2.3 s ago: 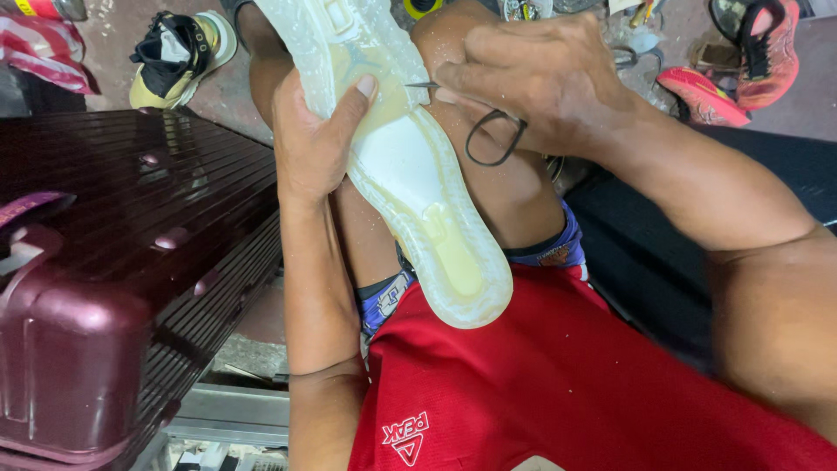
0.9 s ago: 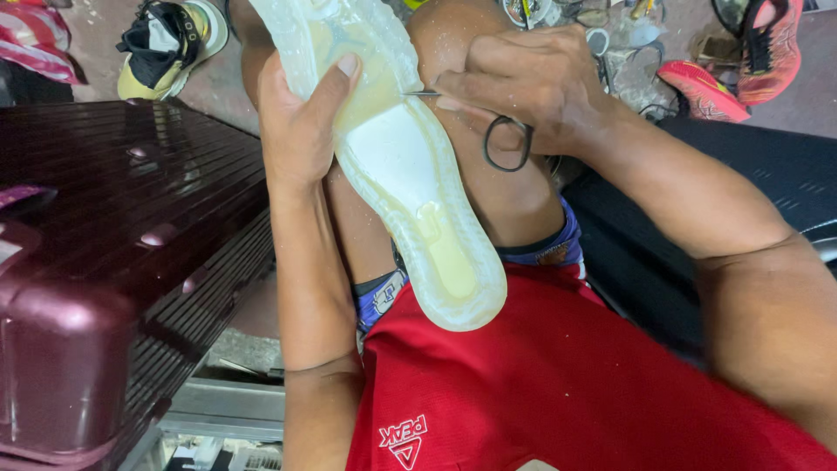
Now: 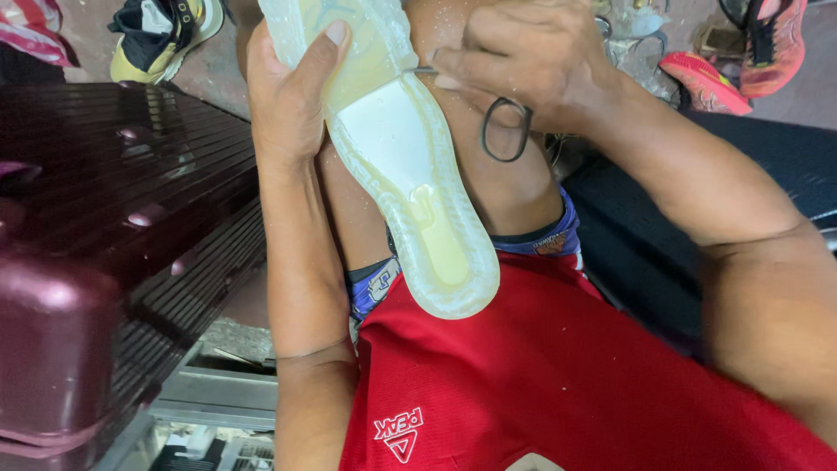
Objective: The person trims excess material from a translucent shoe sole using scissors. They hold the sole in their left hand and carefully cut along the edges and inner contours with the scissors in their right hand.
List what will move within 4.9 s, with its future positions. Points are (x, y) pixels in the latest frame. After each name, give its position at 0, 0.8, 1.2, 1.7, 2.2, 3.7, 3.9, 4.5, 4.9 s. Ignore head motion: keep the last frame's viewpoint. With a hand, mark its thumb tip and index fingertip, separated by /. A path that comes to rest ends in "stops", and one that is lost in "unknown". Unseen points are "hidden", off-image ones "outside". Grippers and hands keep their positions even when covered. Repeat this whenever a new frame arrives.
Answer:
black-handled scissors: (489, 94) (469, 93) (471, 92) (465, 77) (464, 86) (470, 90) (470, 90) (461, 95) (468, 95)
left hand: (339, 23)/(340, 10) (352, 31)/(350, 21) (359, 34)/(356, 24) (354, 36)/(352, 25) (356, 36)/(353, 25) (333, 27)/(324, 8) (327, 27)/(320, 13) stops
right hand: (452, 82)/(445, 62) (468, 95)/(436, 63) (461, 98)/(434, 63) (460, 67)/(429, 46) (468, 95)/(429, 57) (462, 81)/(418, 63) (462, 82)/(416, 60) (453, 87)/(414, 75) (459, 91)/(418, 72)

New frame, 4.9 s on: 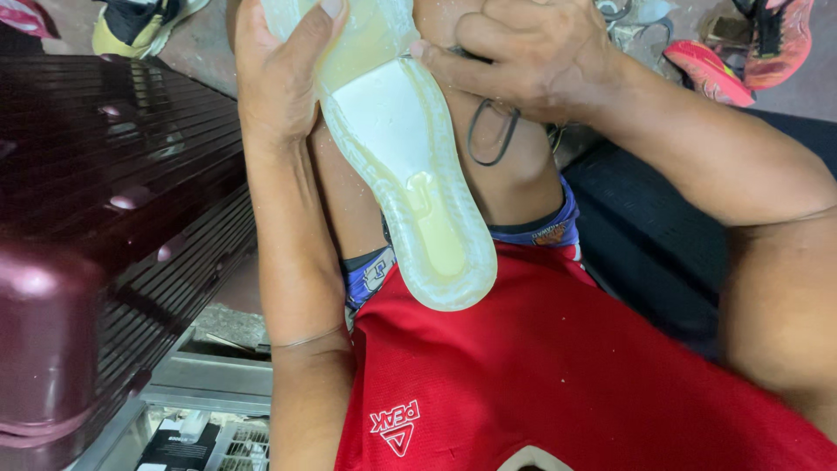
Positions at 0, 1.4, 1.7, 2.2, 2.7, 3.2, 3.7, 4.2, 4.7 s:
translucent white shoe sole: (379, 102) (338, 82) (332, 95) (336, 78) (340, 76) (340, 73) (338, 64) (344, 61) (349, 67)
black-handled scissors: (473, 79) (450, 95) (444, 102) (452, 87) (446, 66) (448, 66) (449, 58) (461, 52) (467, 55)
left hand: (335, 7)/outside (286, 77)/(271, 16) (295, 100)/(290, 41) (287, 70)/(295, 20) (294, 61)/(290, 8) (307, 60)/(296, 6) (308, 65)/(282, 8) (308, 54)/(289, 4) (316, 53)/outside
right hand: (464, 75)/(423, 53) (465, 99)/(410, 51) (434, 81)/(396, 57) (444, 67)/(404, 40) (425, 50)/(410, 32) (435, 48)/(400, 35) (447, 55)/(395, 16) (447, 43)/(400, 14) (445, 50)/(408, 22)

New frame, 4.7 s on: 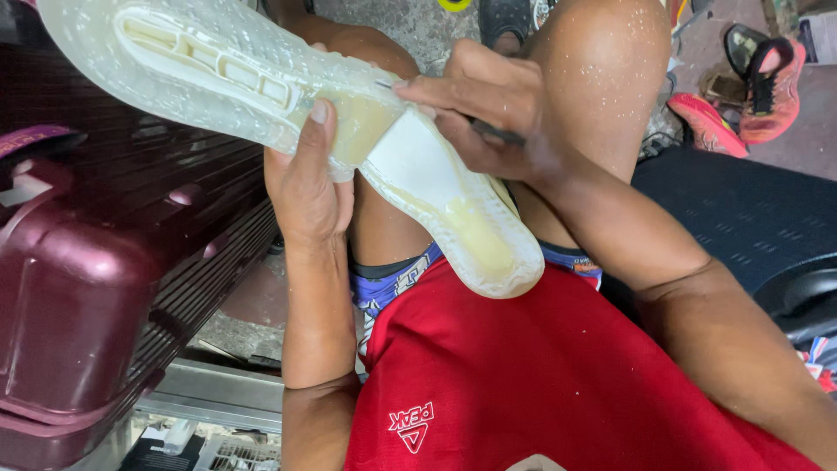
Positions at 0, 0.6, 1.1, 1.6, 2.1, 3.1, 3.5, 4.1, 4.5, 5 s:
translucent white shoe sole: (351, 118) (356, 122) (355, 119) (384, 129) (392, 125) (402, 142) (404, 139) (383, 128) (359, 127) (350, 128)
black-handled scissors: (458, 115) (452, 129) (449, 144) (464, 138) (463, 126) (488, 130) (475, 109) (441, 119) (399, 144) (391, 133)
left hand: (321, 108)/(308, 57) (325, 100)/(322, 57) (294, 98)/(314, 55) (327, 83)/(360, 56) (306, 73)/(369, 68) (335, 78)/(379, 80) (348, 74)/(384, 81) (286, 89)/(345, 67) (259, 104)/(321, 70) (253, 105)/(309, 65)
right hand: (439, 107)/(404, 88) (436, 122)/(399, 104) (442, 145)/(385, 115) (459, 121)/(406, 103) (468, 116)/(417, 91) (501, 138)/(434, 107) (507, 132)/(435, 79) (423, 104)/(380, 86) (395, 118)/(344, 92) (385, 120)/(329, 97)

